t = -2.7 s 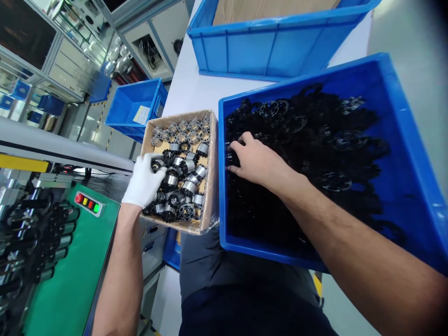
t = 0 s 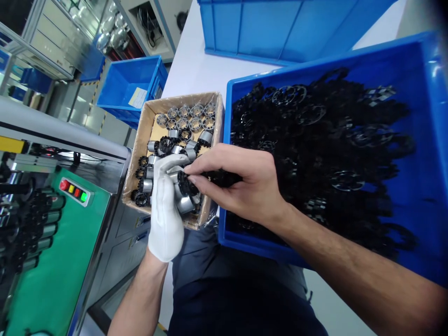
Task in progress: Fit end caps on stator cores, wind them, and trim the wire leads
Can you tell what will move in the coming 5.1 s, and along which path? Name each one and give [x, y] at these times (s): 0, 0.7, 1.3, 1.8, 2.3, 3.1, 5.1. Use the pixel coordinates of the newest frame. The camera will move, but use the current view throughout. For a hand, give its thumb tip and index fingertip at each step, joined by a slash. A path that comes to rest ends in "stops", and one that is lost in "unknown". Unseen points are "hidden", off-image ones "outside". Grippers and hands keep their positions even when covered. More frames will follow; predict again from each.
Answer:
handful of silver stator cores: hidden [171, 192] [176, 190] [182, 191] [181, 197] [148, 166] [179, 178]
handful of black end caps: [216, 178] [223, 168] [221, 170] [216, 174] [197, 185] [220, 157] [219, 174]
right hand: [192, 176]/[184, 183] [186, 172]/[210, 165] [190, 174]/[187, 164] [190, 178]/[183, 177] [191, 182]/[183, 189] [199, 165]/[192, 154] [184, 195]/[176, 168]

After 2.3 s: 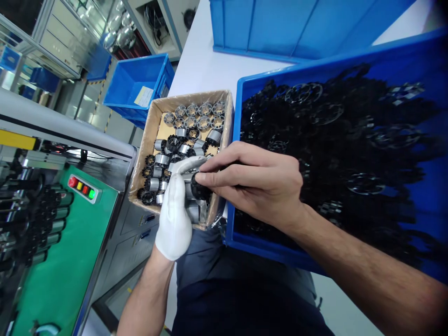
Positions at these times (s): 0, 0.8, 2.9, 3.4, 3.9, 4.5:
handful of silver stator cores: [194, 196] [162, 163] [188, 177] [188, 178] [192, 182] [182, 175]
handful of black end caps: [209, 185] [232, 156] [232, 174] [230, 173] [231, 173] [208, 171]
left hand: [174, 179]/[195, 160] [179, 151]/[169, 146] [175, 165]/[191, 145] [186, 171]/[193, 147] [176, 166]/[199, 153] [166, 159]/[177, 154]
right hand: [203, 181]/[195, 188] [209, 164]/[202, 153] [195, 194]/[187, 166] [194, 198]/[186, 166] [196, 206]/[188, 164] [202, 197]/[205, 162]

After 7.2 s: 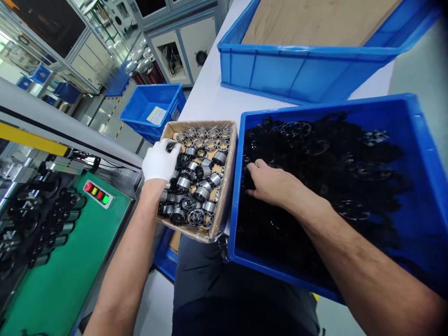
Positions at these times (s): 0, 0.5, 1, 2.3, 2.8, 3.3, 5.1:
handful of silver stator cores: [181, 137] [187, 132] [185, 133] [188, 242] [199, 216] [181, 208] [200, 213]
handful of black end caps: hidden hidden hidden [266, 163] [252, 204] [228, 199] [226, 200]
left hand: [178, 144]/[175, 143] [181, 136]/[188, 131] [180, 134]/[188, 133] [181, 222]/[192, 224] [226, 218]/[207, 200] [200, 200]/[192, 196] [191, 201]/[202, 181]
right hand: [247, 188]/[247, 175] [245, 191]/[249, 183] [248, 203]/[247, 185] [251, 156]/[258, 157] [240, 192]/[242, 204] [212, 221]/[212, 199] [212, 202]/[204, 202]

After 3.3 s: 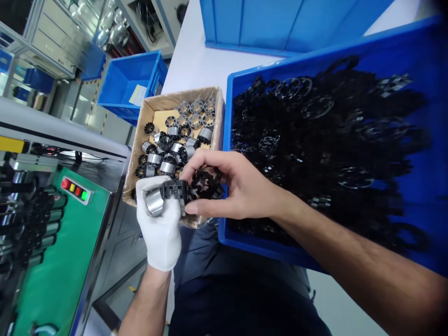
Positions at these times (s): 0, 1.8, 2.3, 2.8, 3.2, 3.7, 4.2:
handful of silver stator cores: [157, 200] [177, 202] [182, 201] [149, 198] [159, 198] [176, 193] hidden
handful of black end caps: [204, 185] [205, 185] [208, 183] [206, 179] [208, 173] [212, 173] [212, 180]
left hand: [176, 188]/[167, 185] [164, 192]/[179, 166] [181, 189]/[185, 167] [105, 175]/[160, 185] [143, 167]/[162, 182] [148, 170]/[175, 162] unknown
right hand: [185, 213]/[185, 187] [190, 189]/[180, 191] [190, 184]/[188, 189] [184, 180]/[183, 172] [186, 179]/[180, 173] [191, 171]/[181, 169] [190, 179]/[180, 182]

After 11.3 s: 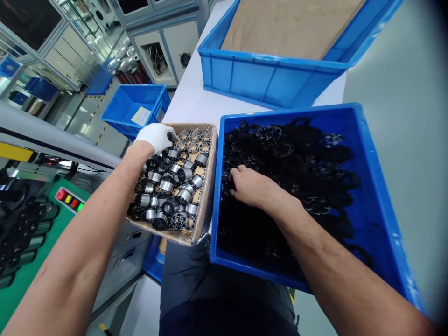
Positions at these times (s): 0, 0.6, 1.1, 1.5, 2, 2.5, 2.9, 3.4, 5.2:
handful of silver stator cores: [173, 137] [178, 137] [165, 116] [168, 191] [167, 222] [173, 220] [177, 219] [179, 219] [182, 225]
handful of black end caps: hidden hidden [237, 166] [248, 155] [208, 193] [199, 206] [197, 210] [199, 211] [209, 216]
left hand: [169, 144]/[175, 140] [173, 139]/[182, 135] [166, 126]/[166, 114] [152, 176]/[179, 176] [150, 198]/[173, 204] unknown
right hand: [233, 189]/[232, 180] [239, 193]/[229, 190] [241, 169]/[233, 164] [239, 153]/[233, 150] [194, 194]/[189, 185] [189, 206]/[179, 203] [194, 207]/[185, 210] [190, 208]/[183, 211] [180, 233]/[171, 213]

